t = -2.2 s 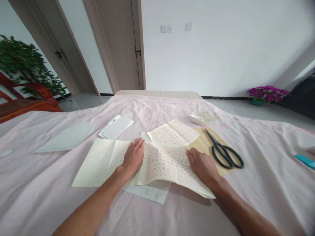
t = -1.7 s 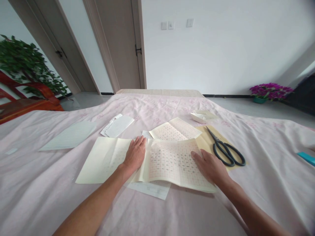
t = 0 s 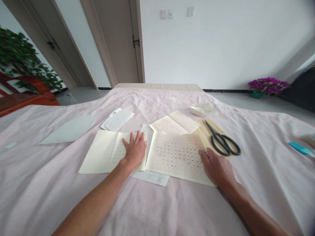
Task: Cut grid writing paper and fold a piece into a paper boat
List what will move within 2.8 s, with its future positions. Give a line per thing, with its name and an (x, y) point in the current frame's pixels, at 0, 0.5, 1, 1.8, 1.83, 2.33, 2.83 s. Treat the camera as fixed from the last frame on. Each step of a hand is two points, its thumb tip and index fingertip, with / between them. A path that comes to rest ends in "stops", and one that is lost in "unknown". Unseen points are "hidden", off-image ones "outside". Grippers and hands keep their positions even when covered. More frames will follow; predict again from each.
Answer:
cream grid writing sheets with a centre crease: (179, 157) (182, 150) (107, 152) (78, 158) (81, 155) stops
plain-backed cream paper sheet: (108, 151) (127, 164) stops
cream grid writing sheets with dense characters: (175, 124) (175, 124) (176, 125) (178, 125) (176, 125) (156, 134) (147, 129)
black scissors: (221, 140) (221, 140) (221, 140) (221, 140) (221, 140) (221, 140) (218, 134)
left hand: (145, 142)/(144, 134) (146, 133)/(152, 132) (94, 135)/(91, 130) (126, 152)/(132, 144) (128, 152)/(133, 144) (141, 170)/(156, 156) (129, 146)/(140, 142)
right hand: (202, 151)/(206, 159) (198, 141)/(194, 144) (175, 149)/(170, 138) (175, 137)/(166, 132) (174, 136)/(165, 131) (166, 160)/(158, 148) (216, 139)/(215, 131)

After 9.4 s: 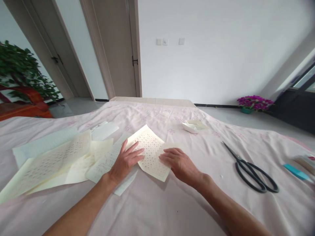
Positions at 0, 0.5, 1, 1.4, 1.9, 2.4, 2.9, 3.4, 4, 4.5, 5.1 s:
cream grid writing sheets with dense characters: (150, 152) (148, 147) (146, 152) (148, 173) (115, 187) (104, 180) (100, 180) stops
single cream grid sheet, half filled with writing: (157, 157) (154, 155) (156, 158) (153, 151) (171, 154) (168, 165) (170, 167) (170, 169) (171, 170) (176, 170) (185, 159)
left hand: (138, 157)/(145, 158) (128, 155)/(140, 149) (139, 160)/(144, 155) (133, 148)/(120, 135) (130, 149)/(133, 150) (137, 160)/(138, 151) stops
right hand: (169, 163)/(158, 159) (164, 164)/(160, 165) (162, 157)/(170, 167) (172, 148)/(173, 157) (188, 135)/(187, 138) (185, 145)/(186, 149) (187, 150)/(189, 154) (189, 154)/(191, 158) (190, 156)/(193, 160) (196, 157)/(198, 160) (211, 152)/(210, 154)

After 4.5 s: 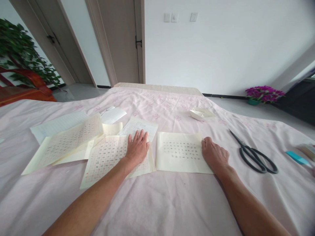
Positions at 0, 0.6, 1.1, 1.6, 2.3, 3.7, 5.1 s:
cream grid writing sheets with dense characters: (114, 157) (117, 157) (91, 162) stops
single cream grid sheet, half filled with writing: (182, 152) (192, 143) (152, 147) (153, 171) (170, 169) (166, 162) (162, 146)
left hand: (148, 143)/(148, 134) (154, 159)/(156, 158) (140, 119)/(144, 121) (154, 140)/(156, 138) (158, 133)/(154, 138) (151, 129)/(153, 125) (143, 123)/(139, 119)
right hand: (203, 141)/(205, 144) (219, 137)/(217, 139) (180, 162)/(176, 163) (168, 179)/(168, 181) (183, 130)/(185, 138) (182, 132)/(183, 138) (176, 146)/(174, 140)

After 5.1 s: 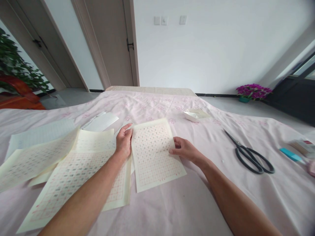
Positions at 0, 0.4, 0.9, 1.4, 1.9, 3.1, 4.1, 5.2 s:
single cream grid sheet, half filled with writing: (156, 153) (163, 131) (163, 150) (168, 154) (169, 150) (166, 150) (167, 150) (165, 150)
left hand: (134, 129)/(131, 125) (142, 132)/(134, 116) (147, 146)/(152, 142) (148, 158)/(154, 154) (153, 146)/(147, 153) (148, 149)/(152, 142) (160, 149)/(163, 144) (163, 157)/(162, 143)
right hand: (170, 152)/(168, 145) (190, 132)/(182, 131) (181, 154)/(175, 150) (177, 174)/(170, 162) (185, 145)/(183, 140) (179, 142)/(176, 136) (179, 144)/(174, 142) (167, 152)/(169, 140)

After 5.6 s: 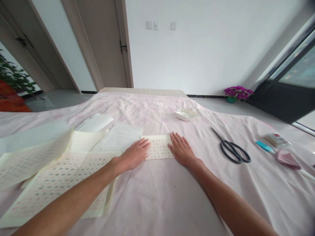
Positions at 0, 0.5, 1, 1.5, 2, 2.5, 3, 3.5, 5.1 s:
cream grid writing sheets with a centre crease: (34, 159) (34, 159) (34, 159) (18, 167) (89, 155) (78, 144) (83, 147) stops
plain-backed cream paper sheet: (85, 141) (85, 141) (68, 133) (60, 133) (60, 133) hidden hidden hidden hidden
cream grid writing sheets with dense characters: (62, 178) (60, 178) (60, 163) (34, 167) stops
white lined sheet with handwriting: (121, 138) (123, 140) (104, 125) (100, 119) stops
left hand: (148, 155)/(152, 144) (101, 188)/(125, 170) (106, 152)/(114, 143) (47, 158)/(49, 147) (106, 167)/(113, 146) (95, 149)/(103, 138) (156, 167)/(160, 152) (153, 160)/(159, 146) (150, 155)/(154, 155)
right hand: (170, 145)/(171, 135) (171, 146)/(171, 135) (171, 147)/(171, 135) (171, 147)/(171, 135) (171, 146)/(171, 135) (170, 138)/(169, 133) (173, 143)/(174, 147) (174, 148)/(172, 151) unknown

